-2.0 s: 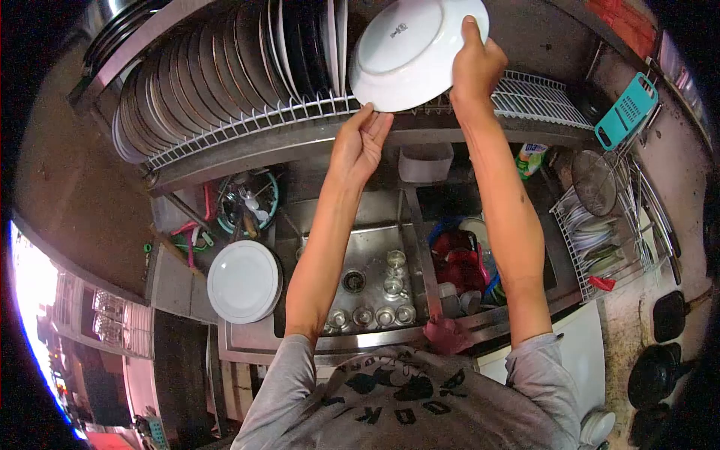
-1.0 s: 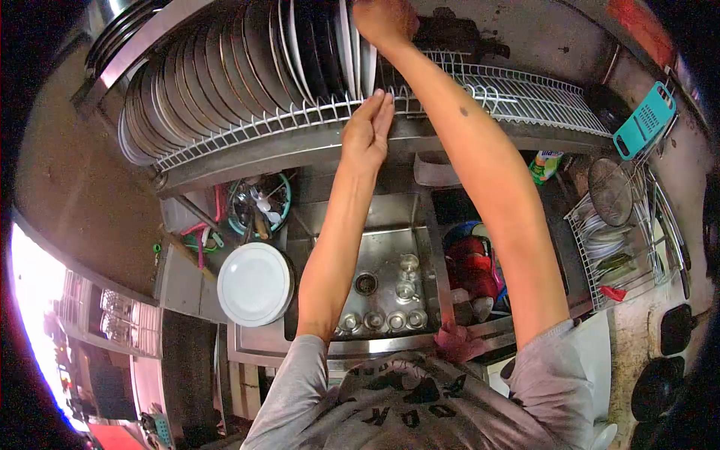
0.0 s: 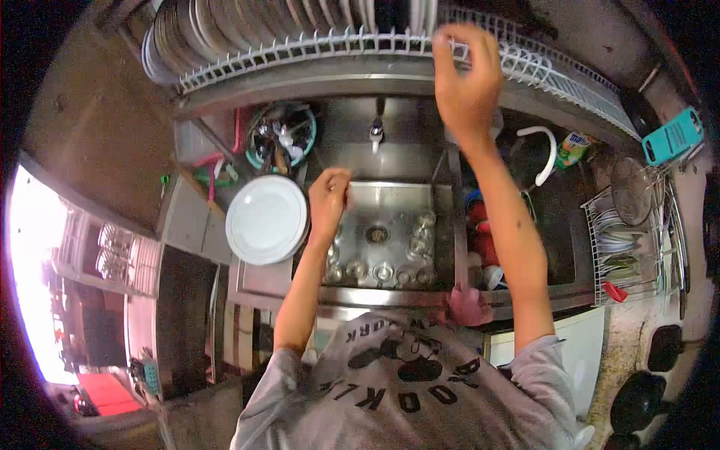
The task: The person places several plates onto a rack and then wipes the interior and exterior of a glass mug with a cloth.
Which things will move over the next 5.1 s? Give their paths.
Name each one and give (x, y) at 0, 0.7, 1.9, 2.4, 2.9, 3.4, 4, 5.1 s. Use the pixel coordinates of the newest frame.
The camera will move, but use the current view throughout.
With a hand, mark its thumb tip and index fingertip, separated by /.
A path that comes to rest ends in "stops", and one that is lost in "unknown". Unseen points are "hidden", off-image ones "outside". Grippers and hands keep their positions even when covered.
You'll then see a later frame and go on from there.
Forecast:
white ceramic plate: (267, 219) (261, 217) (290, 202) (467, 133) (569, 54) outside outside outside
left hand: (346, 176)/(350, 180) (230, 229)/(222, 230) (259, 224)/(238, 198) (436, 194)/(416, 119) (521, 128)/(492, 77) (493, 65)/(456, 25) (480, 74)/(458, 30) (410, 180)/(395, 138)
right hand: (441, 39)/(448, 37) (295, 210)/(305, 202) (352, 212)/(362, 205) (413, 233)/(429, 192) (571, 97)/(574, 84) outside outside outside

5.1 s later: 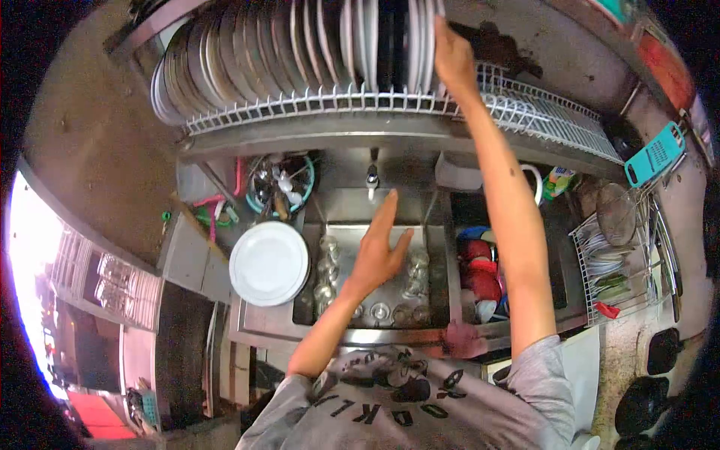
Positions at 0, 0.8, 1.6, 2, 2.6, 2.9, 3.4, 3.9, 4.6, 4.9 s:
white ceramic plate: (269, 263) (265, 262) (263, 266) (256, 265) (281, 255) (416, 236) (547, 112) (512, 58) (459, 46) (455, 51)
left hand: (408, 232)/(394, 195) (246, 291)/(233, 284) (238, 284)/(233, 285) (227, 279)/(224, 276) (237, 272)/(247, 260) (362, 266)/(378, 258) (478, 163)/(477, 141) (472, 108)/(479, 112) (460, 101)/(468, 98) (457, 112)/(467, 108)
right hand: (439, 21)/(429, 29) (277, 309)/(269, 287) (277, 301)/(266, 290) (274, 296)/(263, 287) (305, 308)/(294, 289) (398, 312)/(412, 289) (585, 138)/(583, 120) (526, 49)/(521, 53) (452, 30)/(462, 37) (456, 7)/(452, 35)

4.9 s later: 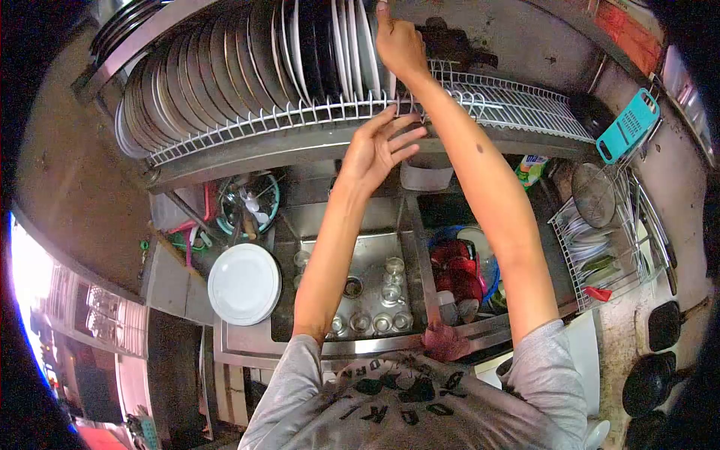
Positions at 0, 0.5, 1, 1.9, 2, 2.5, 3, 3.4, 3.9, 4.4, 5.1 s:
white ceramic plate: (244, 283) (244, 283) (244, 283) (243, 286) (243, 285) (235, 280) (389, 225) (501, 109) (455, 50) (415, 44) (395, 40)
left hand: (389, 113)/(403, 107) (310, 229)/(326, 221) (236, 331)/(229, 327) (220, 312)/(225, 313) (224, 312)/(228, 311) (215, 311)/(214, 304) (333, 258)/(352, 249) (428, 153)/(428, 131) (426, 107)/(415, 95) (421, 106)/(404, 95) (424, 117)/(400, 96)
right hand: (378, 6)/(383, 35) (377, 11)/(389, 18) (257, 330)/(246, 310) (252, 321)/(241, 311) (251, 321)/(240, 311) (250, 316)/(236, 303) (374, 297)/(381, 283) (540, 140)/(543, 124) (477, 44)/(477, 37) (414, 26)/(423, 32) (392, 8)/(391, 33)

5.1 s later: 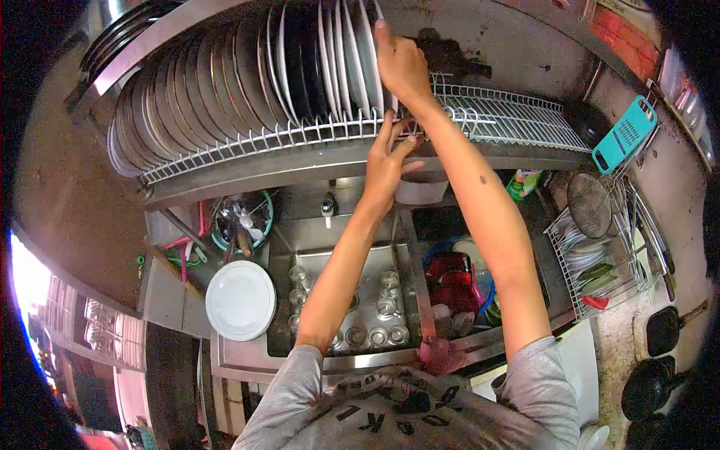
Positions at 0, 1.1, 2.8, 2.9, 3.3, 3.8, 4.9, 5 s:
white ceramic plate: (240, 300) (237, 300) (330, 264) (394, 245) (504, 128) (453, 67) (398, 72) (399, 71)
left hand: (414, 138)/(390, 115) (238, 340)/(242, 341) (313, 288)/(333, 284) (344, 275)/(359, 265) (439, 175)/(430, 150) (442, 128)/(413, 114) (426, 145)/(405, 124) (417, 154)/(399, 134)
right hand: (380, 24)/(380, 49) (253, 336)/(245, 324) (338, 329)/(334, 323) (390, 317)/(405, 299) (558, 147)/(552, 133) (483, 46)/(478, 46) (383, 23)/(395, 34) (384, 21)/(393, 34)

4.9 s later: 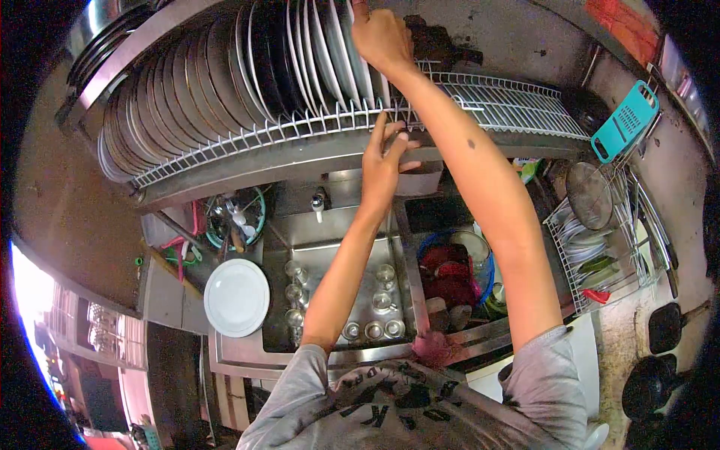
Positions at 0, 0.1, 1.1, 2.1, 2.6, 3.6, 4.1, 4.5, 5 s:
white ceramic plate: (236, 297) (236, 297) (236, 297) (229, 301) (227, 294) (486, 85) (422, 46) (404, 47) (388, 50)
left hand: (404, 136)/(384, 115) (395, 146)/(378, 125) (241, 339)/(239, 338) (214, 324)/(216, 322) (209, 323)/(207, 320) (454, 202)/(436, 150) (437, 141)/(411, 108) (433, 144)/(410, 108) (429, 161)/(407, 123)
right hand: (353, 12)/(369, 22) (353, 10)/(368, 23) (254, 338)/(240, 320) (246, 332)/(235, 322) (257, 325)/(243, 314) (502, 111)/(503, 98) (420, 44)/(420, 52) (396, 47)/(401, 56) (385, 35)/(386, 57)

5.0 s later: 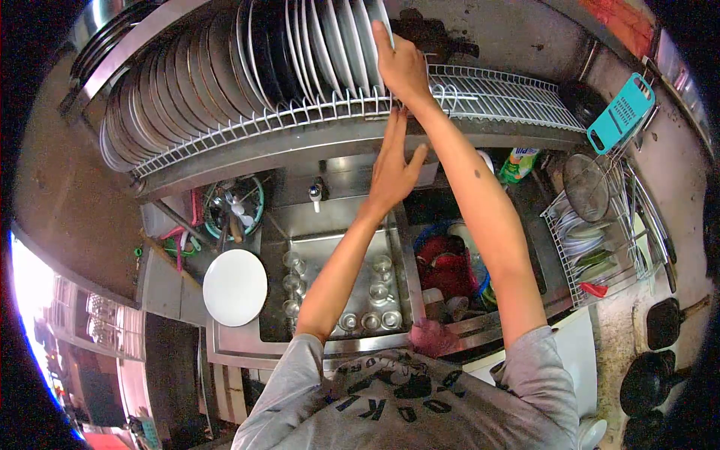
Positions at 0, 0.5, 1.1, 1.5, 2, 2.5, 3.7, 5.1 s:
white ceramic plate: (382, 40) (389, 59) stops
plain white plate: (235, 287) (235, 287) (235, 287) (254, 290) (256, 292) (251, 293) (493, 175) (408, 40)
left hand: (422, 146)/(401, 110) (335, 292)/(336, 284) (226, 325)/(219, 319) (217, 312)/(211, 314) (214, 313)/(208, 311) (209, 315)/(204, 311) (424, 273)/(420, 231) (432, 146)/(424, 102)
right hand: (378, 26)/(381, 47) (353, 232)/(354, 237) (322, 296)/(328, 293) (244, 325)/(232, 303) (246, 319)/(234, 310) (244, 320)/(232, 311) (485, 240)/(501, 221) (404, 19)/(408, 32)

